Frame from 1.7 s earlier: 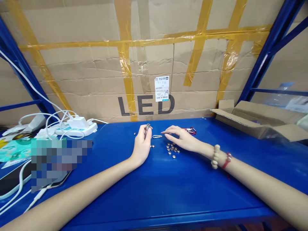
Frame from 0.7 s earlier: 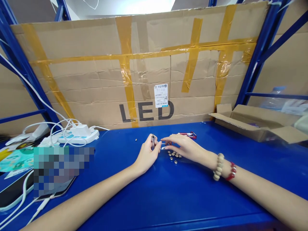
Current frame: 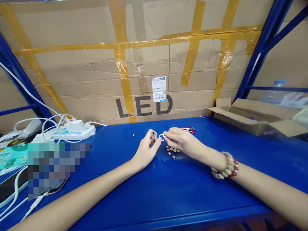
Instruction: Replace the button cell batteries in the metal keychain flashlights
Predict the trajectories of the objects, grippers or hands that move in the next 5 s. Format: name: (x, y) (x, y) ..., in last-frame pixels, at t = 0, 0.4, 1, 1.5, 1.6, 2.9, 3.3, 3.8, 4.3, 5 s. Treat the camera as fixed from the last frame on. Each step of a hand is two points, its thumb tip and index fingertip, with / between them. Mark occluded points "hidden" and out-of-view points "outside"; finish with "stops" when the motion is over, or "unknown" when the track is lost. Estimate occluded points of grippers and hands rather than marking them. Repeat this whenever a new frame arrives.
silver keychain flashlight: (153, 136) (160, 139) (165, 142) (159, 141) (161, 140) (165, 137) (166, 135) (165, 135) (163, 134) (157, 141)
left hand: (161, 136)/(156, 142) (165, 140)/(163, 148) (166, 143)/(168, 142) (164, 145)/(159, 134) (160, 141)/(156, 132) (151, 132)/(152, 132) (151, 132)/(152, 132) (155, 133)/(156, 135) (159, 134)/(159, 133) (165, 139)/(163, 137)
right hand: (166, 137)/(165, 140) (167, 137)/(160, 133) (166, 133)/(158, 129) (162, 141)/(159, 146) (163, 139)/(159, 143) (164, 138)/(161, 139) (165, 135)/(161, 136) (164, 137)/(161, 138) (167, 136)/(161, 129) (165, 133)/(160, 132)

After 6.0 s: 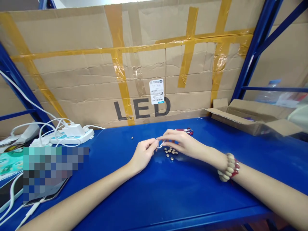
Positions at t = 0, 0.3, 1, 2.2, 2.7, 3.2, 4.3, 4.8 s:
silver carabiner clip: (161, 144) (161, 144) (160, 143) (161, 144) (162, 137) (167, 138) (166, 141) (166, 141)
left hand: (160, 139)/(155, 151) (160, 137)/(153, 151) (158, 137)/(154, 149) (159, 139)/(158, 147) (161, 139)/(162, 144) (161, 141)/(161, 139) (161, 141)/(163, 143) (159, 142)/(163, 142)
right hand: (164, 145)/(156, 140) (162, 149)/(157, 147) (161, 144)/(167, 152) (161, 146)/(162, 151) (164, 139)/(164, 143) (168, 140)/(166, 138) (168, 131)/(166, 134) (166, 135)/(165, 136)

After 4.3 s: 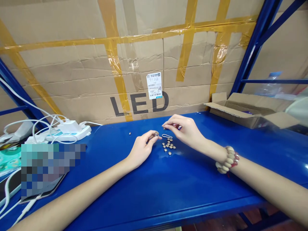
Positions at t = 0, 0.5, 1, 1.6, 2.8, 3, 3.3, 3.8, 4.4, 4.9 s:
silver keychain flashlight: (156, 134) (156, 136) (155, 141) (155, 137) (152, 131) (152, 131) (152, 131) (153, 133) stops
button cell battery: hidden hidden hidden hidden (159, 153) (159, 153) (159, 154) (159, 153) (159, 153) (160, 134)
left hand: (158, 136)/(161, 138) (157, 137)/(161, 137) (156, 141)/(158, 141) (156, 138)/(157, 136) (153, 133)/(156, 132) (153, 133)/(156, 132) (152, 133)/(156, 132) (153, 134)/(157, 134) stops
right hand: (165, 126)/(163, 129) (164, 130)/(162, 131) (162, 141)/(162, 144) (162, 147)/(162, 146) (160, 148)/(160, 151) (160, 149)/(159, 151) (161, 157)/(157, 153) (161, 156)/(158, 154) (162, 155)/(159, 154) (162, 136)/(161, 133)

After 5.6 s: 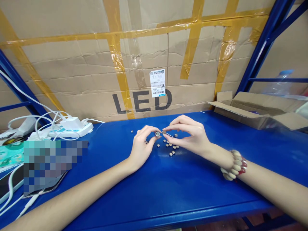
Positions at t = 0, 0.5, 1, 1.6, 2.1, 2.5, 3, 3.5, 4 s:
left hand: (157, 134)/(161, 135) (162, 138)/(156, 140) (164, 138)/(158, 139) (158, 135)/(159, 137) (154, 133)/(160, 131) (154, 132)/(161, 128) (160, 136)/(164, 131) stops
right hand: (166, 134)/(164, 131) (167, 131)/(166, 128) (167, 131)/(165, 128) (167, 131)/(165, 129) (167, 132)/(165, 130) (166, 132)/(164, 130) (164, 137)/(161, 134) (162, 140)/(160, 136) (170, 127)/(168, 128)

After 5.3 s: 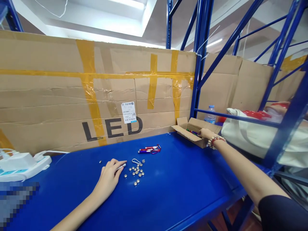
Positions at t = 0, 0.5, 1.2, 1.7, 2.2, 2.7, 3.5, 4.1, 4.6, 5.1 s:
silver keychain flashlight: (122, 166) (116, 167) (115, 159) (120, 168) (121, 169) hidden hidden (118, 170) (118, 161) (120, 160)
purple keychain flashlight: hidden hidden hidden hidden hidden (124, 169) (126, 160) hidden hidden hidden
left hand: (122, 165)/(128, 162) (117, 165)/(120, 160) (116, 161)/(121, 162) (119, 168)/(126, 166) (121, 170)/(126, 167) (127, 170)/(130, 166) (127, 166)/(127, 161) (120, 168)/(124, 165) (119, 162)/(121, 160) (121, 163)/(123, 162)

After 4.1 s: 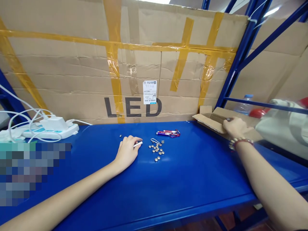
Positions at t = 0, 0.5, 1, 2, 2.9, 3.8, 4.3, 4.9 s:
silver keychain flashlight: (138, 144) (139, 135) (143, 135) (128, 129) (135, 128) (140, 134) (137, 132) (138, 131)
left hand: (140, 143)/(143, 141) (141, 137)/(142, 135) (143, 137)/(146, 136) (133, 129)/(134, 127) (138, 132)/(139, 130) (143, 136)/(143, 134) (141, 132)/(139, 130) (142, 132)/(139, 130)
right hand: (226, 122)/(223, 122) (170, 123)/(168, 122) (150, 148)/(149, 148) (150, 149)/(149, 147) (151, 147)/(150, 146) (152, 149)/(151, 149) (196, 104)/(193, 103) (215, 135)/(218, 137)

